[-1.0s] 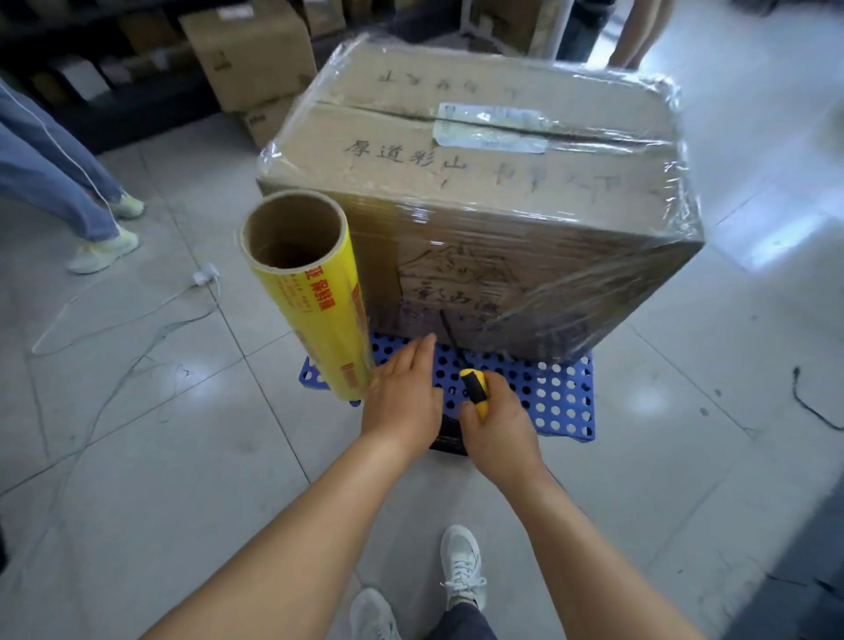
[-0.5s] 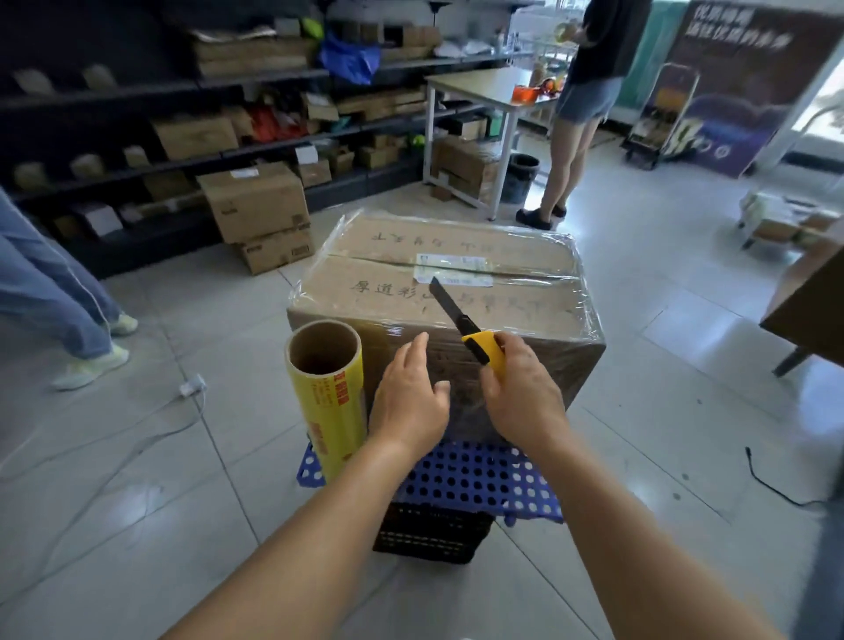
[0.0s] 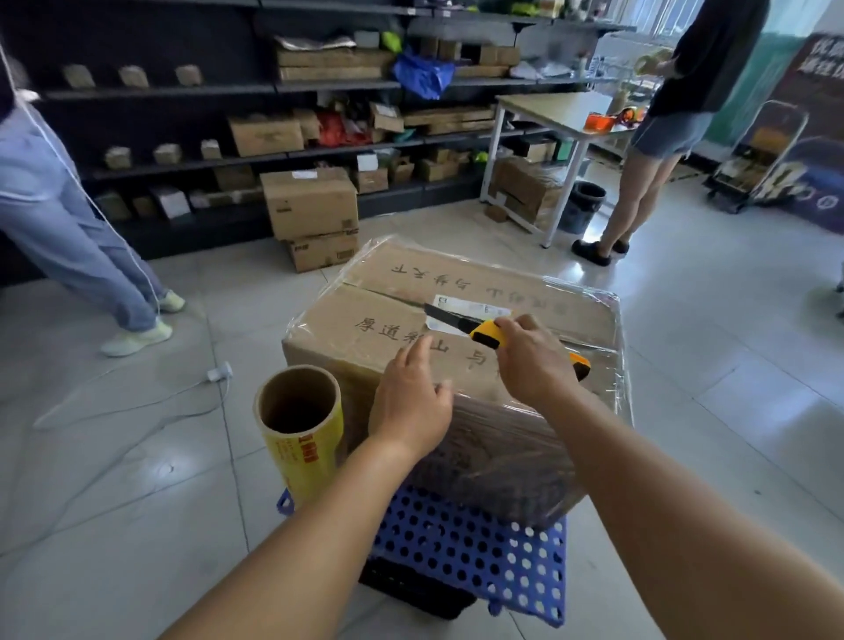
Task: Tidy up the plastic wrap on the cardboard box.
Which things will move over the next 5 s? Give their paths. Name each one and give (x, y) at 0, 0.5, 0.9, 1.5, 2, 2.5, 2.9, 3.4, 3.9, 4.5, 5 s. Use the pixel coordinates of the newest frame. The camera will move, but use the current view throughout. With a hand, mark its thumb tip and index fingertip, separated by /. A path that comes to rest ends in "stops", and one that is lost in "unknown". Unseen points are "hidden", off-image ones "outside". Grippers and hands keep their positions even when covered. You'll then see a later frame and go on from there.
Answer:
clear plastic wrap sheet: (481, 449) (481, 449) (481, 449) (482, 469) (467, 480) (479, 495) (483, 486) (480, 468) (460, 456) (448, 458) (431, 463)
left hand: (448, 372)/(431, 325) (436, 406)/(415, 366) (444, 488)/(425, 450) (472, 481)/(464, 474) (439, 500)/(442, 508) (429, 507)/(432, 517) (430, 502)/(433, 496) (464, 515)/(452, 506) (411, 494)/(411, 503) (411, 494)/(410, 502) (395, 489)/(398, 495)
right hand: (505, 343)/(498, 315) (495, 363)/(494, 323) (501, 473)/(494, 433) (511, 507)/(493, 488) (486, 492)/(471, 454) (466, 484)/(464, 489) (481, 478)/(482, 485) (470, 430)/(466, 445) (468, 411)/(460, 408) (441, 465)/(439, 461) (436, 462)/(418, 449)

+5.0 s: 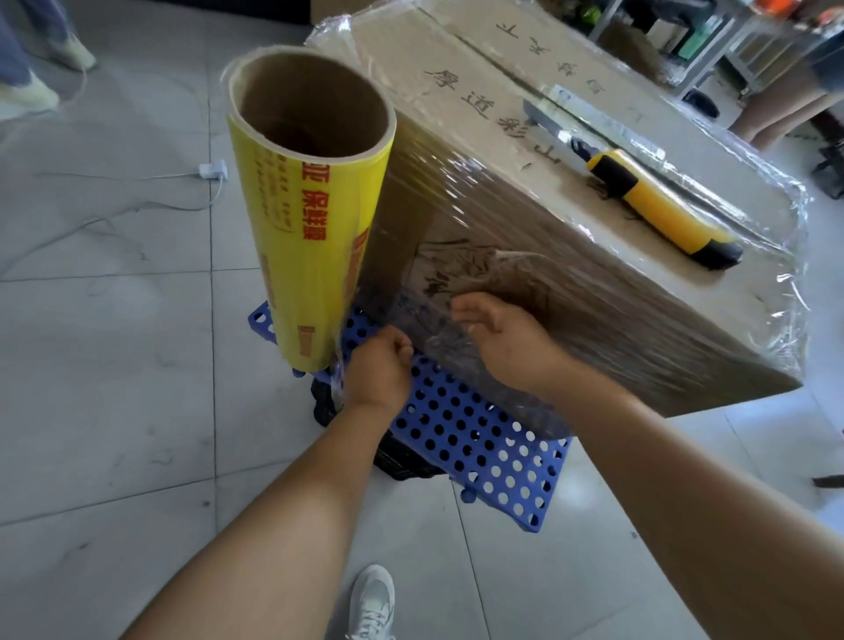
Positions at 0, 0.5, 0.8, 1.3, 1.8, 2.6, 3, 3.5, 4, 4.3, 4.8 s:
clear plastic wrap sheet: (446, 330) (436, 319) (458, 342) (453, 319) (490, 319) (506, 320) (464, 322) (441, 328) (483, 347) (503, 350) (508, 346)
left hand: (402, 341)/(404, 349) (399, 350)/(401, 350) (401, 360)/(403, 358) (396, 357)/(399, 341) (437, 344)/(441, 327) (425, 348)/(436, 325) (404, 356)/(407, 320) (395, 356)/(396, 330) (431, 364)/(434, 336) (455, 361)/(459, 330) (467, 377)/(476, 343)
right hand: (471, 323)/(449, 302) (430, 354)/(418, 328) (490, 409)/(478, 394) (445, 367)/(427, 340) (517, 255)/(486, 241) (578, 283)/(548, 271) (479, 337)/(454, 301) (432, 383)/(413, 351) (520, 426)/(503, 417) (580, 397)/(562, 377) (571, 429)/(554, 390)

